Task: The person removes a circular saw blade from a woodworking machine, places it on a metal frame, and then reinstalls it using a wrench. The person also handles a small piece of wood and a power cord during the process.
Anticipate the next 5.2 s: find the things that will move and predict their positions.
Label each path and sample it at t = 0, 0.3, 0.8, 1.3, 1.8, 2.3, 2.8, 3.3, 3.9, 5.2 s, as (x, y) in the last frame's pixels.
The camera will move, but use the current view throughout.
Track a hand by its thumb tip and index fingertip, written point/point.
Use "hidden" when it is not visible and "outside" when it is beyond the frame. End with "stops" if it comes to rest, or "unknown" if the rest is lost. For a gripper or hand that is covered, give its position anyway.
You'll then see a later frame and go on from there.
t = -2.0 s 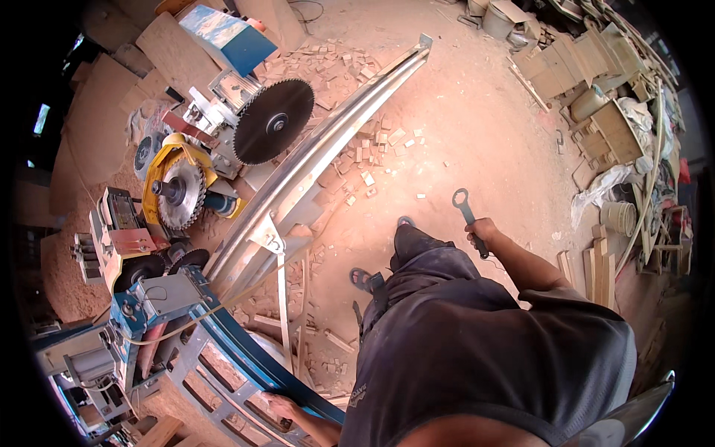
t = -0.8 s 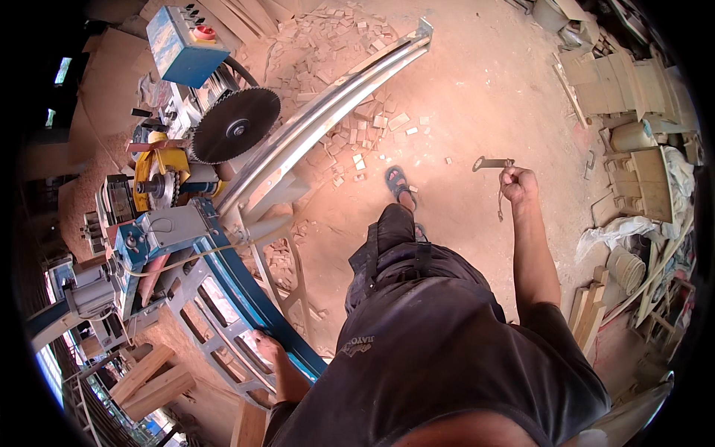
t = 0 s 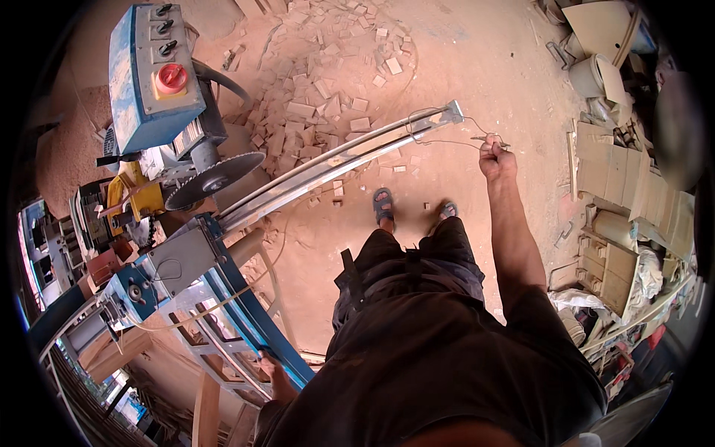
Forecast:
flat metal wrench with wire loop: (492, 141) (471, 129) (460, 120) (464, 127) (463, 99) (458, 115) (457, 90) (422, 131) stops
flat rectangular wood offcut: hidden hidden hidden hidden (387, 158) (387, 158) (387, 158) (387, 158) (387, 158) (363, 182)
left hand: (258, 349)/(260, 350) (278, 333)/(256, 338) (524, 272)/(513, 256) (566, 258)/(556, 220) (574, 362)/(592, 337) (563, 344)/(579, 309) (522, 322)/(522, 264) (496, 273)/(477, 247) (473, 274)/(467, 273) (444, 271)/(436, 274)
right hand: (495, 141)/(493, 135) (482, 125)/(478, 122) (456, 125)/(461, 121) (464, 121)/(459, 119) (473, 93)/(466, 90) (468, 96)/(464, 94) (460, 84)/(457, 81) (459, 144)/(456, 142) (424, 174)/(419, 172) (372, 187)/(365, 192)

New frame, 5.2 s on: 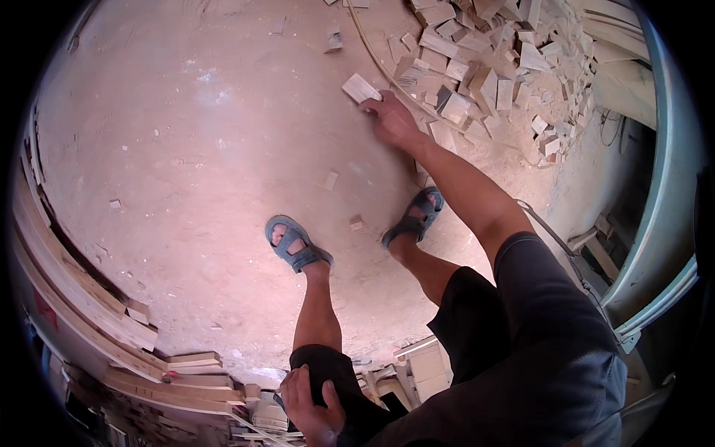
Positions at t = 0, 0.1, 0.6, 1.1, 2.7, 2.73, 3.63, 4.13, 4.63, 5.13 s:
flat rectangular wood offcut: (361, 89) (374, 123) (391, 146) stops
small pale wood block: (442, 136) (442, 136) (440, 135) (391, 134) outside outside (548, 387) (595, 235) (612, 229) (578, 275)
right hand: (377, 116)/(362, 102) (396, 143)/(384, 132) (434, 152)/(449, 135) (391, 157)/(398, 141) (498, 406)/(508, 376) (498, 408)/(506, 381) (476, 388)/(479, 376) (455, 415)/(455, 399) (446, 416)/(445, 402) (424, 411)/(425, 405)

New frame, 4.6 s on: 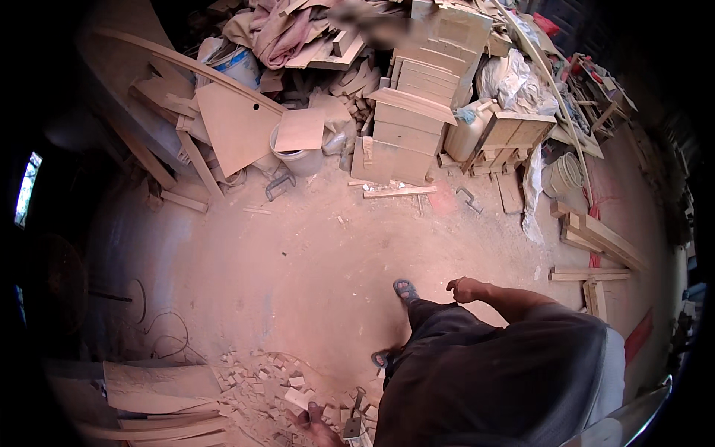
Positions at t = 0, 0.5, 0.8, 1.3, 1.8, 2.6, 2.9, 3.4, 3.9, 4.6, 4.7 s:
small pale wood block: (297, 400) (297, 355) (284, 334) (284, 337) stops
left hand: (311, 405)/(290, 411) (320, 332)/(288, 332) (304, 312)/(273, 302) (282, 318)/(255, 308) (270, 387)/(260, 388) (363, 387)/(344, 384) (342, 345)/(326, 341) (420, 294)/(402, 299) (474, 324)/(471, 332) (479, 324)/(478, 334) (478, 341)/(477, 350)
right hand: (457, 296)/(447, 290) (464, 249)/(458, 244) (451, 262)/(447, 255) (475, 327)/(472, 323) (466, 279)/(458, 276) (478, 245)/(473, 242) (487, 237)/(480, 235) (469, 176)/(464, 175) (394, 154)/(386, 155) (368, 187)/(363, 190) (362, 193)/(356, 196)

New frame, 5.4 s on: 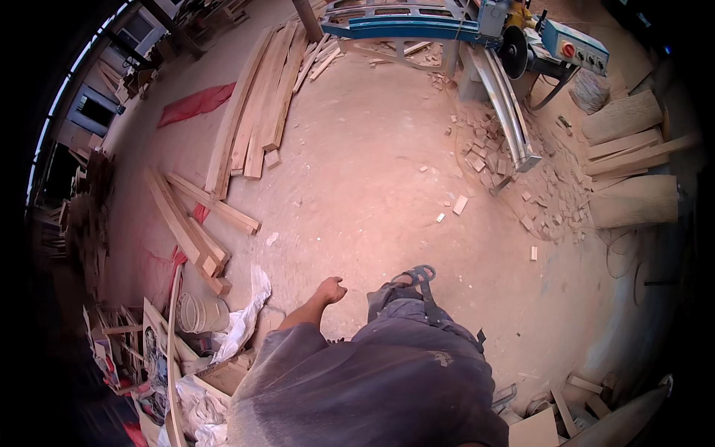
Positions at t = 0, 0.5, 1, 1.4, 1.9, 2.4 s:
left hand: (344, 289)/(339, 280) (326, 296)/(322, 285) (343, 288)/(341, 274) (357, 282)/(368, 267) (324, 288)/(337, 281) (320, 295)/(336, 292)
right hand: (477, 387)/(482, 381) (473, 384)/(478, 376) (453, 399)/(459, 391) (424, 382)/(430, 376) (420, 359)/(427, 351) (385, 394)/(393, 388)

